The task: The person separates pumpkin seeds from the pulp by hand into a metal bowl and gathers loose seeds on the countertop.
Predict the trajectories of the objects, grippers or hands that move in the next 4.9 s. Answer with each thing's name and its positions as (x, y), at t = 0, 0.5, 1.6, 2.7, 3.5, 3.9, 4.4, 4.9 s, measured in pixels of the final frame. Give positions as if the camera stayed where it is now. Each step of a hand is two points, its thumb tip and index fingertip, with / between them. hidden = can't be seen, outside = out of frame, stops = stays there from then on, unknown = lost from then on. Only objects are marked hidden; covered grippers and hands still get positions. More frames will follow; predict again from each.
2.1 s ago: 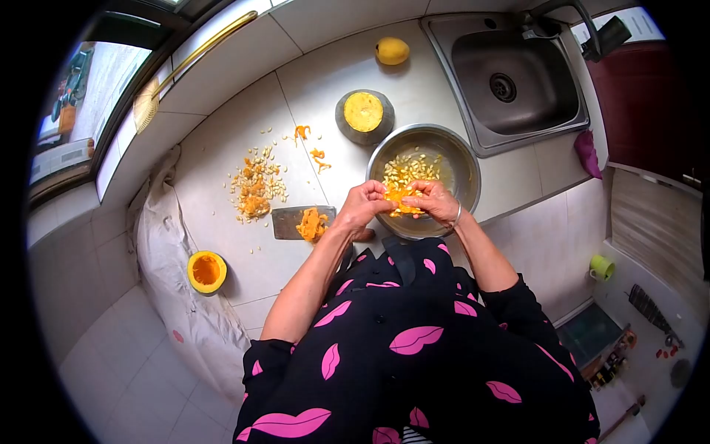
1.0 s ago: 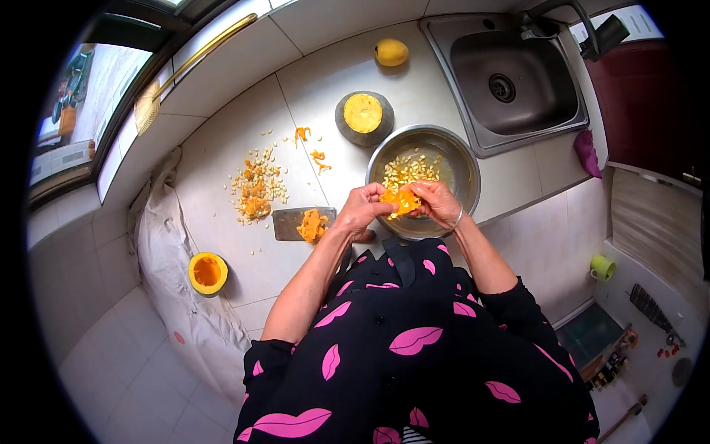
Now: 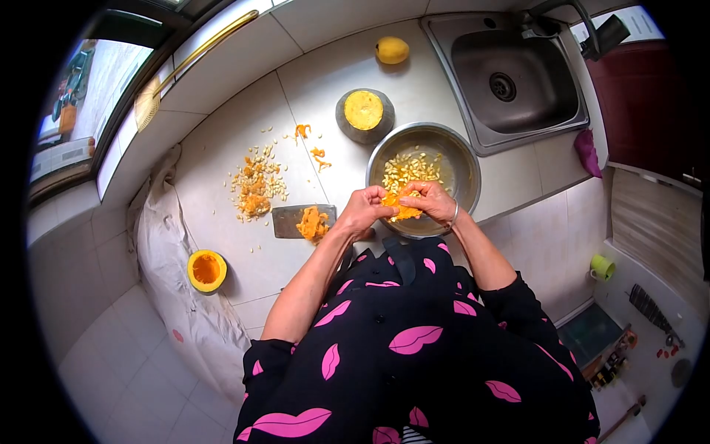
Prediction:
stringy orange pumpkin pulp clump: (402, 204) (399, 206) (398, 201) (406, 181) (402, 183) (401, 180) (405, 189) (411, 203)
left hand: (395, 211)/(392, 201) (394, 212)/(389, 201) (392, 208)/(389, 195) (397, 186)/(390, 183) (394, 187)/(387, 183) (397, 190)/(389, 186) (392, 198)/(394, 176) (400, 200)/(405, 196)
right hand: (403, 201)/(399, 199) (404, 197)/(400, 198) (414, 192)/(407, 188) (412, 189)/(410, 185) (420, 186)/(412, 182) (407, 188)/(403, 186) (416, 195)/(411, 195) (424, 184)/(416, 190)

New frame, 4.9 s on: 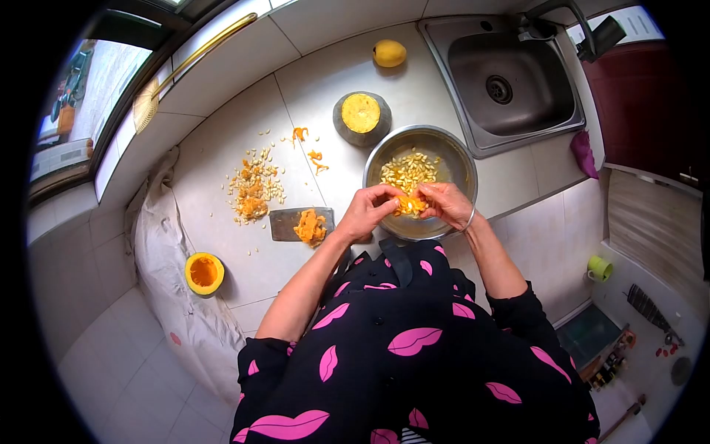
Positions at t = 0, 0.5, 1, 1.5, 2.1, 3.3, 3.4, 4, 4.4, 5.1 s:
stringy orange pumpkin pulp clump: (408, 205) (407, 200) (406, 202) (401, 207) (402, 207) (394, 202) (394, 203) (399, 204) stops
right hand: (421, 186)/(413, 193) (408, 194)/(407, 193) (416, 196)/(410, 195) (410, 201)/(401, 198) (415, 196)/(407, 197) (404, 207)/(405, 203) (405, 206)/(404, 204) (426, 202)/(420, 189) (414, 206)/(409, 202) (410, 205)/(408, 204)

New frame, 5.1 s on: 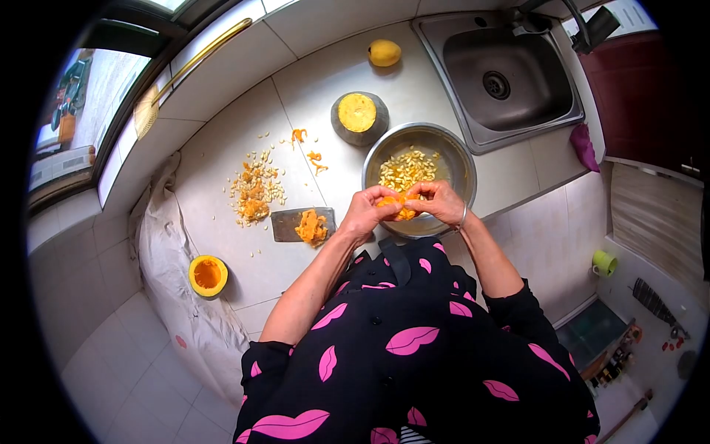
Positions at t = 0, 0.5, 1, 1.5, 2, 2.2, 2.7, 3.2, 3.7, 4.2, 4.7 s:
right hand: (407, 201)/(406, 201) (419, 183)/(406, 190) (409, 197)/(408, 205) (414, 195)/(410, 195) (411, 197)/(408, 198) (411, 196)/(406, 195) (408, 203)/(401, 199) (403, 200)/(396, 195) (408, 197)/(400, 194) (408, 199)/(403, 197) (409, 191)/(405, 190)

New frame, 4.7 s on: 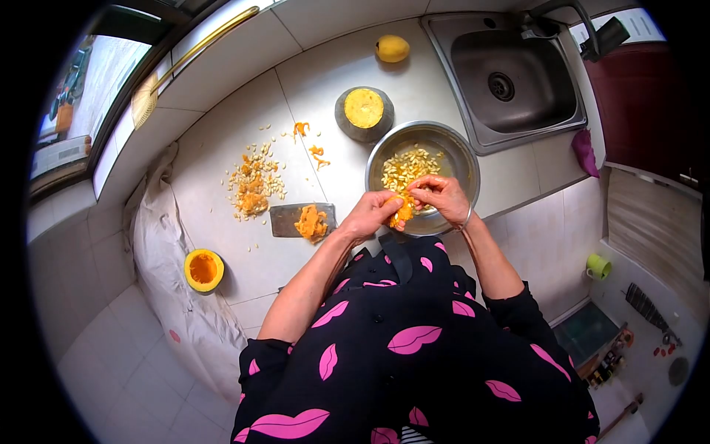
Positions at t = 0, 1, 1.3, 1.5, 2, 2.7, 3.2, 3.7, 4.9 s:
stringy orange pumpkin pulp clump: (403, 209) (399, 203) (392, 198) (391, 198) (404, 198) stops
left hand: (400, 201)/(407, 207) (400, 207)/(404, 197) (401, 201)/(400, 192) (398, 203)/(400, 195) (394, 193)/(404, 193) (403, 198)/(407, 195) (406, 200)/(406, 195) (404, 201)/(401, 194) (397, 196)/(402, 187)
right hand: (415, 190)/(410, 189) (411, 196)/(411, 193) (406, 207)/(409, 199) (405, 205)/(407, 197) (421, 184)/(417, 186) (428, 187)/(425, 187) (432, 188)/(420, 183) (419, 189)/(412, 192) (417, 193)/(412, 192)

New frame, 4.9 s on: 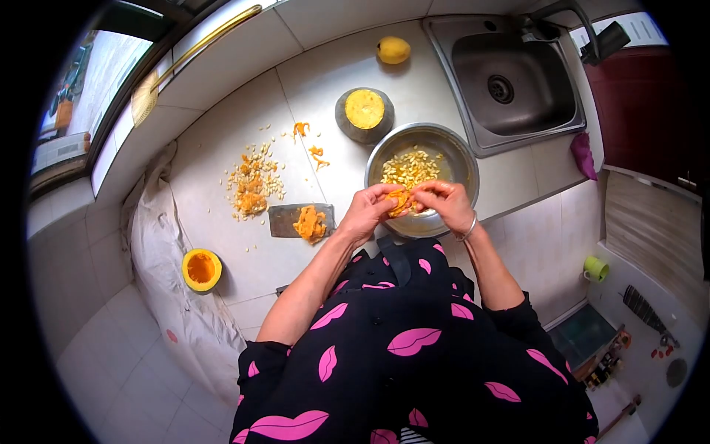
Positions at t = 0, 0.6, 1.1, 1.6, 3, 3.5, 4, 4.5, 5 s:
stringy orange pumpkin pulp clump: (402, 202) (396, 200) (309, 216) (308, 220) (302, 219) stops
seedy orange pumpkin pulp clump: (252, 202) (252, 202) (252, 202) (252, 202) (253, 200) (248, 203) (247, 192) (382, 188) (428, 187)
left hand: (397, 197)/(403, 189) (389, 202)/(393, 191) (306, 220)/(306, 212) (306, 235)/(300, 219) (256, 207)/(251, 196) (246, 202)/(242, 203) (247, 197)/(242, 187) (363, 186)/(365, 172) (399, 193)/(407, 185)
right hand: (418, 195)/(413, 193) (415, 191)/(412, 189) (430, 185)/(427, 187) (419, 194)/(419, 197) (414, 181)/(412, 172) (416, 192)/(417, 183) (373, 172)/(369, 175) (387, 167)/(373, 171) (422, 170)/(414, 179)

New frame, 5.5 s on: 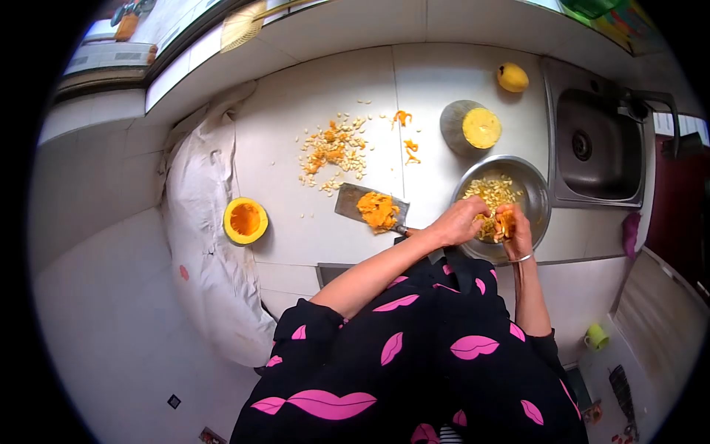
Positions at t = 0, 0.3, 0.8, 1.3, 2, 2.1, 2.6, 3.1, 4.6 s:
seedy orange pumpkin pulp clump: (505, 222) (503, 222) (505, 220) (503, 220) (504, 219) (504, 219) (504, 207) (501, 223) (500, 223)
right hand: (516, 204)/(502, 210) (512, 204)/(499, 207) (508, 203)/(497, 202) (506, 204)/(496, 208) (504, 204)/(494, 211) (505, 203)/(495, 211) (503, 201)/(502, 208) (509, 201)/(499, 209) (511, 202)/(500, 213)

